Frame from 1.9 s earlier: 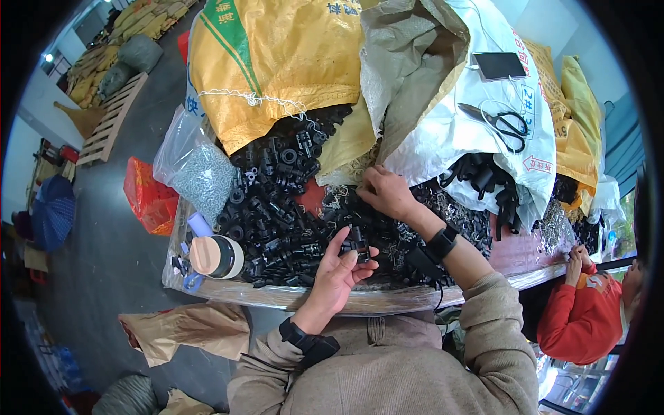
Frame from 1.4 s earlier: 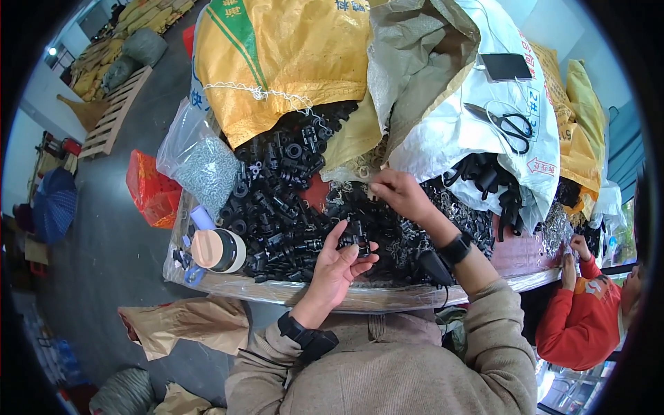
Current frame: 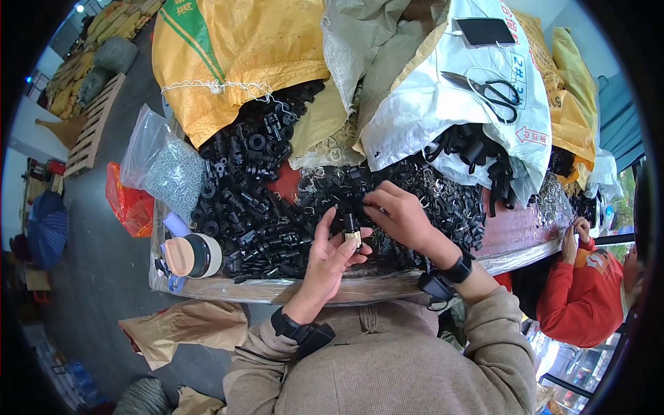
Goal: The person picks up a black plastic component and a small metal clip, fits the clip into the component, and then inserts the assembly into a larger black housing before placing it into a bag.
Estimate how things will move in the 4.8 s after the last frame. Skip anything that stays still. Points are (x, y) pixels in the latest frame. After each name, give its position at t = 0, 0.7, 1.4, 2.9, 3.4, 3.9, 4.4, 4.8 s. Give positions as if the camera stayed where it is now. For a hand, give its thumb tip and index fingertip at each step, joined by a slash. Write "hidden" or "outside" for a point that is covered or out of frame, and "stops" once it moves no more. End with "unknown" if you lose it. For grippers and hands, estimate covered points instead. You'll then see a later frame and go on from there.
black plastic inner component: (351, 228) (355, 229) (389, 235) (379, 239) (378, 235) (389, 243) stops
cream plastic ring clip: (353, 239) (356, 240) (389, 243) (382, 242) (386, 243) (389, 245) stops
left hand: (353, 240)/(338, 210) (353, 240)/(343, 213) (387, 243)/(379, 220) (376, 235)/(361, 209) (373, 226)/(367, 204) (384, 236)/(377, 208) (396, 244)/(384, 210) (395, 246)/(386, 211)
right hand: (369, 209)/(375, 203) (383, 210)/(382, 210) (400, 248)/(403, 236) (489, 201)/(495, 183) (495, 190)/(500, 181) (495, 207)/(499, 206) (425, 235)/(421, 225) (494, 190)/(488, 178)

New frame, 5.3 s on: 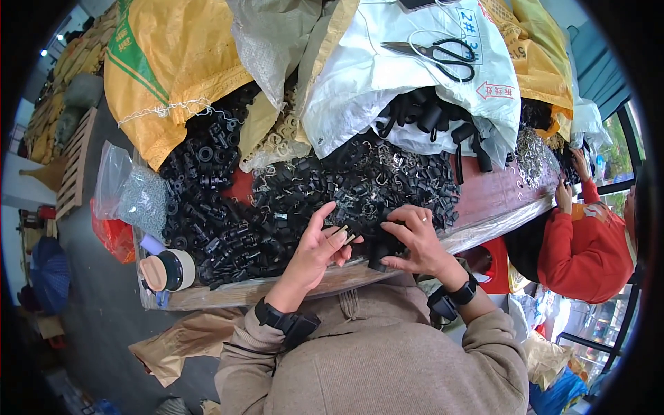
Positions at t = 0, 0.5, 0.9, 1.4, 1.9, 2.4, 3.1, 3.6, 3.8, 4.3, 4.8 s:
black plastic inner component: (344, 233) (342, 237) (341, 233) (346, 236) (357, 257) (362, 253) hidden hidden hidden hidden hidden
cream plastic ring clip: (347, 236) (345, 240) (344, 235) (348, 238) (358, 256) (361, 252) hidden hidden hidden hidden hidden
black cylindrical housing with strap: (392, 245) (398, 212) (459, 157) (400, 223) (389, 260) (385, 253) (392, 275) (472, 260) (475, 287) hidden hidden
black cylindrical housing with strap: hidden (386, 252) (394, 156) (407, 150) stops
left hand: (344, 232)/(335, 203) (340, 236)/(333, 208) (338, 230)/(332, 204) (342, 233)/(337, 200) (359, 256)/(354, 219) (363, 252)/(352, 216) (374, 260)/(358, 218) (356, 239)/(340, 214) (346, 237)/(338, 213) (334, 240)/(336, 222) (328, 232)/(334, 222)
right hand: (388, 256)/(388, 222) (403, 225)/(401, 199) (465, 165)/(456, 144) (395, 237)/(388, 206) (389, 276)/(377, 247) (382, 267)/(377, 238) (394, 307)/(359, 255) (461, 267)/(466, 252) (469, 288)/(474, 281) (462, 287)/(467, 286) (397, 215)/(398, 212)

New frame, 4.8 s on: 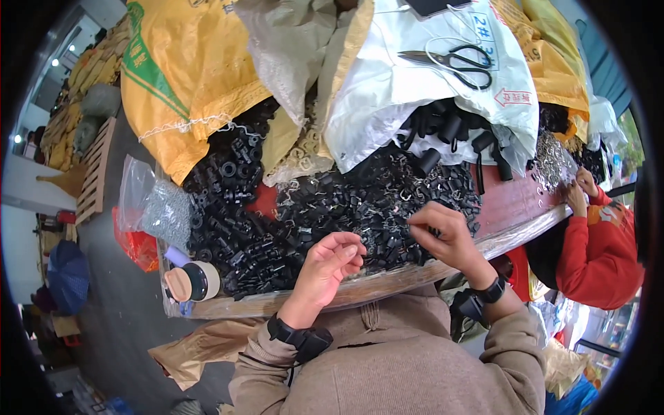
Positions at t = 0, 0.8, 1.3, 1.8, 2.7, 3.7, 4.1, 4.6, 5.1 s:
black plastic inner component: hidden hidden hidden hidden hidden hidden hidden (276, 200) (343, 246)
left hand: (350, 247)/(356, 237) (364, 247)/(365, 240) (367, 235)/(367, 234) (369, 234)/(369, 236) (362, 228)/(357, 225) (299, 177)/(291, 177) (260, 182)/(252, 172) (275, 208)/(275, 201) (349, 252)/(349, 236)
right hand: (418, 230)/(419, 226) (372, 244)/(375, 250) (371, 236)/(374, 239) (373, 238)/(380, 242) (387, 222)/(389, 227) (429, 240)/(429, 241) (418, 241)/(420, 243) (411, 250)/(412, 253) (374, 252)/(377, 252)

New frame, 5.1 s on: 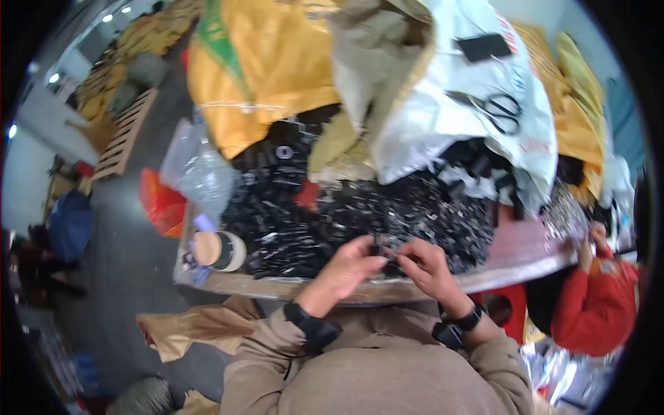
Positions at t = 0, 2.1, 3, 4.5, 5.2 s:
black plastic inner component: (378, 249) (400, 256) (377, 258) (393, 251) (386, 257)
left hand: (383, 255)/(385, 242) (399, 248)/(401, 253) (369, 261)/(378, 261) (383, 253)/(392, 250) (378, 256)/(387, 252)
right hand: (405, 259)/(407, 260) (444, 243)/(447, 232) (448, 244)/(448, 240) (400, 254)/(400, 249) (408, 257)/(410, 255)

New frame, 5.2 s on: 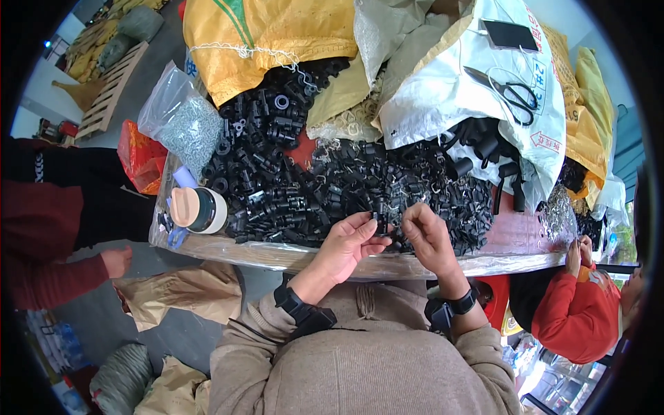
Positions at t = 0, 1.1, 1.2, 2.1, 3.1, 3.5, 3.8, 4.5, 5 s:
black plastic inner component: (380, 224) (339, 219) (332, 224) (367, 209) (381, 232) (388, 232) (393, 230) (374, 222) (384, 229)
cream plastic ring clip: hidden hidden hidden (382, 206) (386, 239) (393, 231) (399, 227) (377, 219) (388, 227)
left hand: (372, 222)/(382, 218) (333, 225)/(344, 221) (326, 225)/(337, 220) (353, 206)/(364, 204) (376, 226)/(384, 221) (384, 227)/(391, 230) (390, 227)/(397, 229) (373, 216)/(382, 218) (380, 222)/(388, 223)
right hand: (404, 226)/(407, 224) (366, 164)/(365, 150) (359, 138)/(363, 125) (382, 208)/(390, 203) (394, 236)/(391, 233) (399, 231)/(399, 233) (405, 227)/(402, 228) (450, 224)/(455, 214) (460, 220)/(461, 214)

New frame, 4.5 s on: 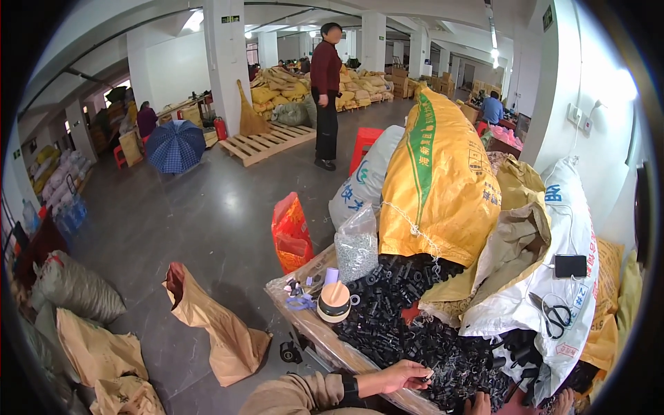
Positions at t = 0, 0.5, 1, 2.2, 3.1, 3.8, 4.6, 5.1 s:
black cylindrical housing with strap: (498, 361) (498, 361) (498, 361) (498, 361) (498, 361) (481, 376) (456, 390) (450, 391)
left hand: (429, 371)/(432, 375) (430, 377)/(433, 381) (417, 370)/(423, 373) (427, 381)/(430, 380) (436, 381)/(437, 386) (434, 372)/(436, 371) (441, 384)/(442, 379) (438, 390)/(442, 372)
right hand: (469, 400)/(476, 395) (478, 398)/(481, 394) (476, 389)/(480, 383) (431, 390)/(440, 378) (485, 372)/(493, 366) (479, 384)/(487, 366) (446, 397)/(460, 380) (442, 394)/(459, 378)

